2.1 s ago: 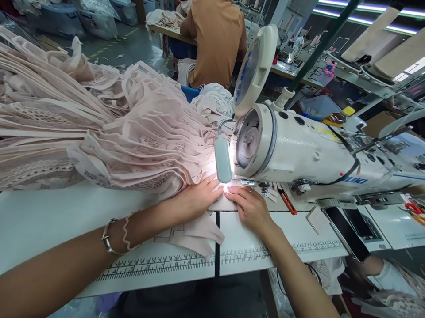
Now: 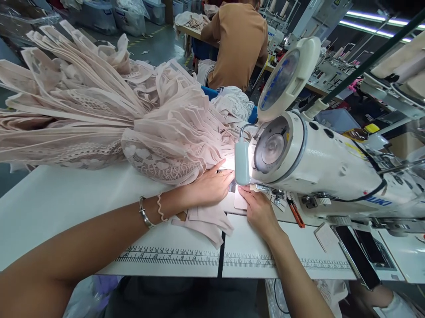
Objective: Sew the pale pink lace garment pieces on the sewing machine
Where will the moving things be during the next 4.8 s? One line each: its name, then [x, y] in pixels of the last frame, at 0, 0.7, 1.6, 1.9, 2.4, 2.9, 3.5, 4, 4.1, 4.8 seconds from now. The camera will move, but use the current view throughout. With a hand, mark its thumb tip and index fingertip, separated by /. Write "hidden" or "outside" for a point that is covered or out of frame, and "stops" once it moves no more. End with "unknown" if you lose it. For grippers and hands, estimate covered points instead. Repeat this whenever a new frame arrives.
pale pink lace garment piece: [209, 222] [209, 222] [209, 222] [212, 229] [228, 199] [230, 194] [229, 190] [230, 192] [231, 190] [233, 196]
left hand: [226, 181]/[229, 187] [230, 183]/[232, 184] [219, 178]/[221, 185] [214, 189]/[213, 197] [220, 220]/[227, 219] [220, 200]/[227, 204] [226, 200]/[237, 199] [224, 200]/[230, 199] [223, 195]/[230, 193] [229, 204]/[236, 202]
right hand: [251, 200]/[236, 188] [250, 202]/[236, 186] [251, 196]/[241, 189] [232, 211]/[228, 206] [244, 209]/[244, 209] [325, 237]/[324, 237] [254, 207]/[249, 211] [242, 195]/[243, 201] [242, 193]/[243, 200] [244, 194]/[240, 197]

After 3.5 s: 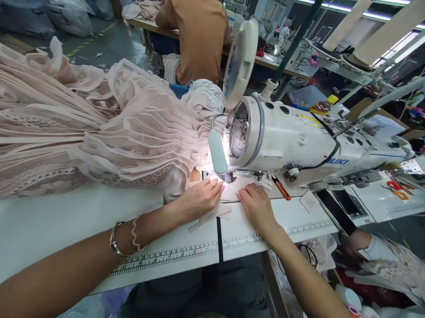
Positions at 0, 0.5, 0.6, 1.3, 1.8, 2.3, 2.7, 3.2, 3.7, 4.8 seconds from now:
pale pink lace garment piece: [211, 182] [216, 184] [217, 181] [219, 187] [222, 192] [224, 191] [225, 189] [225, 189] [225, 187] [220, 186]
left hand: [215, 193]/[225, 189] [213, 193]/[219, 191] [211, 188]/[218, 185] [218, 196]/[224, 192] [220, 196]/[224, 193] [221, 195]/[228, 188] [218, 192]/[227, 188] [218, 190]/[224, 186] [217, 188]/[225, 185] [217, 185]/[215, 189]
right hand: [242, 193]/[239, 198] [230, 184]/[232, 190] [229, 182]/[231, 189] [231, 183]/[228, 187] [235, 188]/[222, 182] [243, 188]/[223, 179] [241, 186]/[224, 178] [237, 184]/[224, 178] [237, 185]/[225, 182] [239, 186]/[226, 186]

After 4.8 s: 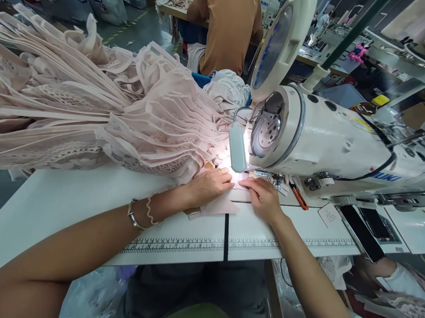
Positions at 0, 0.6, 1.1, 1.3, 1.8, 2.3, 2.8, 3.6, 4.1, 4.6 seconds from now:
pale pink lace garment piece: [232, 184] [235, 185] [235, 186] [234, 183] [232, 182] [230, 178] [227, 171] [226, 155] stops
left hand: [230, 182]/[227, 186] [230, 183]/[225, 190] [231, 184]/[226, 190] [229, 184]/[226, 188] [225, 184]/[227, 188] [225, 184]/[227, 187] [227, 178]/[225, 184] [227, 173]/[226, 174] stops
right hand: [253, 186]/[239, 184] [253, 188]/[239, 188] [253, 190]/[238, 190] [250, 191]/[236, 193] [249, 191]/[233, 190] [249, 190]/[234, 189] [250, 188]/[234, 182] [254, 185]/[239, 173] [252, 184]/[242, 182] [253, 186]/[238, 178]

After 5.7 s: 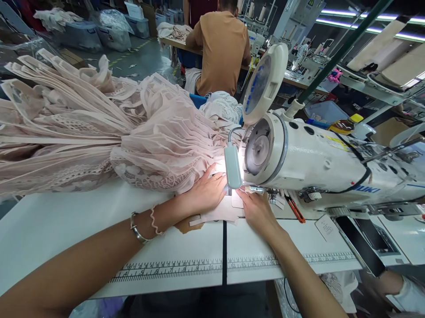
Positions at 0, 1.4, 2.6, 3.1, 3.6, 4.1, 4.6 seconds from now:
pale pink lace garment piece: [219, 213] [229, 219] [233, 206] [220, 183] [217, 196] [227, 202] [229, 203]
left hand: [224, 187]/[224, 190] [206, 219]/[225, 216] [222, 205]/[228, 203] [217, 184]/[217, 186] [218, 209]/[227, 212] [219, 198]/[224, 200] [223, 212]/[234, 202]
right hand: [248, 200]/[234, 189] [236, 223]/[235, 228] [252, 203]/[252, 200] [253, 209]/[249, 212] [249, 205]/[248, 210] [239, 196]/[241, 203] [240, 196]/[243, 203]

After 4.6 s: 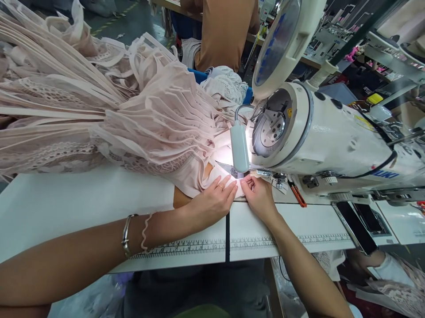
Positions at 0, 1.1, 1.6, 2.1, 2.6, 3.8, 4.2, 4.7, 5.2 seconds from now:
left hand: [226, 196]/[237, 186] [231, 193]/[239, 186] [231, 190]/[238, 186] [230, 188]/[238, 182] [229, 187]/[238, 181] [225, 182]/[229, 188] [223, 184]/[226, 191] [222, 188]/[230, 187] [219, 183]/[225, 187]
right hand: [243, 181]/[245, 188] [253, 187]/[236, 176] [252, 185]/[236, 175] [250, 185]/[235, 177] [251, 185]/[236, 176] [254, 185]/[239, 184] [252, 186]/[238, 186] [249, 189]/[234, 190] [248, 188]/[234, 187]

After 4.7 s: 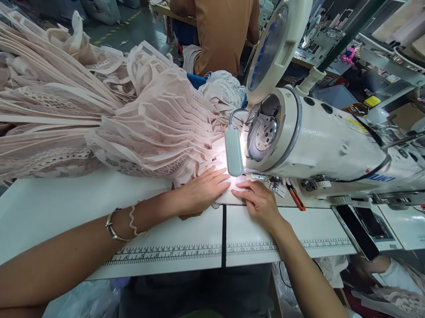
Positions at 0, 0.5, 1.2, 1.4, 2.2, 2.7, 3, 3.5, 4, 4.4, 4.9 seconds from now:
pale pink lace garment piece: [228, 187] [228, 185] [223, 167] [224, 160] [224, 155] [222, 156] [221, 155] stops
left hand: [219, 191]/[227, 190] [216, 187]/[222, 191] [227, 184]/[226, 182] [228, 185]/[227, 178] [227, 176]/[226, 178] [226, 176]/[225, 180] [226, 175]/[223, 181] [227, 176]/[226, 179] stops
right hand: [246, 193]/[231, 193] [245, 191]/[231, 190] [248, 190]/[233, 179] [250, 190]/[234, 178] [249, 186]/[237, 181] [248, 190]/[235, 179] stops

